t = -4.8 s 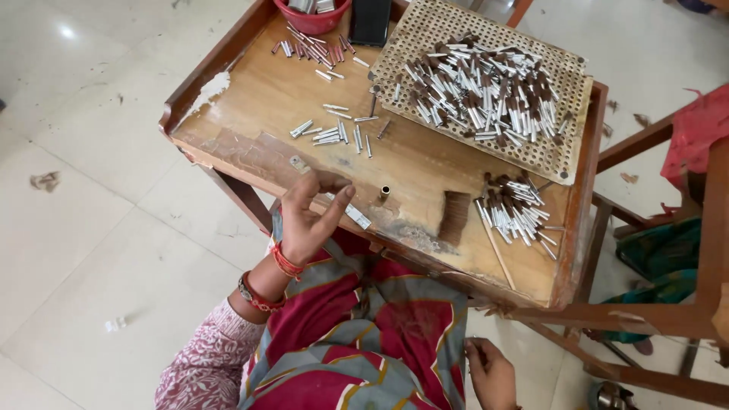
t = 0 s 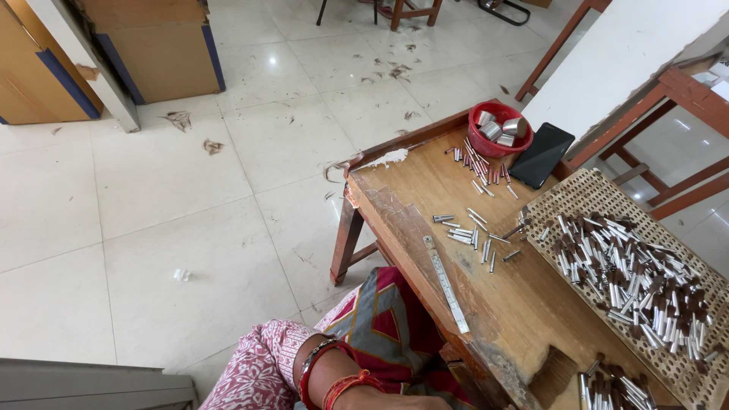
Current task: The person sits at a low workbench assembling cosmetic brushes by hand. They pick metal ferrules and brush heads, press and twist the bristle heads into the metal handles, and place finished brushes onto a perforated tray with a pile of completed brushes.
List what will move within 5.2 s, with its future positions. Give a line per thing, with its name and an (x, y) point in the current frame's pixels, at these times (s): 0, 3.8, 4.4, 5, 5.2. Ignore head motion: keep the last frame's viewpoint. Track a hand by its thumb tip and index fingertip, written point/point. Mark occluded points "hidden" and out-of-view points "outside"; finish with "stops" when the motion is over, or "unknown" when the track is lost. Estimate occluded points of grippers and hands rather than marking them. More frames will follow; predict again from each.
flat bundle of brown bristles: (552, 376) (552, 376) (556, 395) (548, 393) (544, 386)

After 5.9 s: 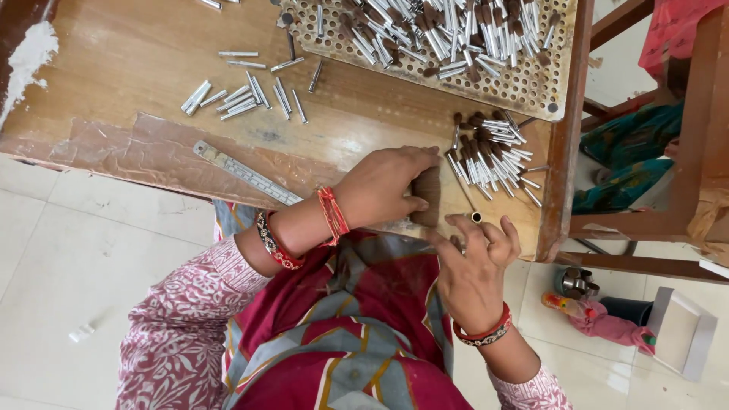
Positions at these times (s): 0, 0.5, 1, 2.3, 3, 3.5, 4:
small brass cylinder mould: (474, 218) (474, 218) (474, 218) (474, 218) (474, 218) (470, 228) (433, 256)
small tuft of brown bristles: hidden hidden hidden (418, 263) (431, 283) (487, 269) (445, 256)
left hand: (422, 210)/(436, 160) (424, 207)/(443, 146) (422, 214)/(444, 148) (408, 267)/(409, 255) (429, 282)/(431, 288) (470, 241)/(470, 213) (423, 263)/(425, 246)
right hand: (453, 256)/(427, 235) (455, 246)/(433, 227) (434, 232)/(433, 228) (427, 267)/(426, 256) (440, 289)/(440, 276) (497, 270)/(501, 264) (458, 260)/(455, 252)

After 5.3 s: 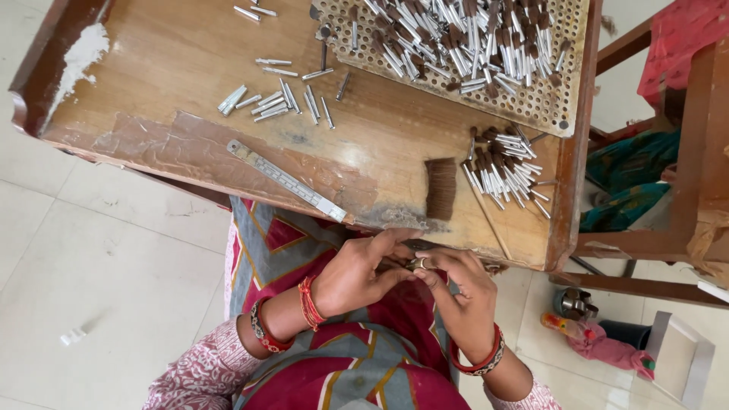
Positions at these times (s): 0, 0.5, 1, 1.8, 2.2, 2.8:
small brass cylinder mould: (418, 263) (417, 236) (409, 229) (414, 228) stops
left hand: (407, 273)/(413, 230) (354, 214)/(348, 192) (410, 261)/(399, 226) (419, 250)/(407, 217) (418, 245)/(408, 218) (404, 237)/(403, 220)
right hand: (419, 272)/(423, 253) (409, 240)/(417, 228) (422, 241)/(419, 222) (423, 245)/(421, 223) (424, 243)/(420, 223) (414, 234)/(418, 215)

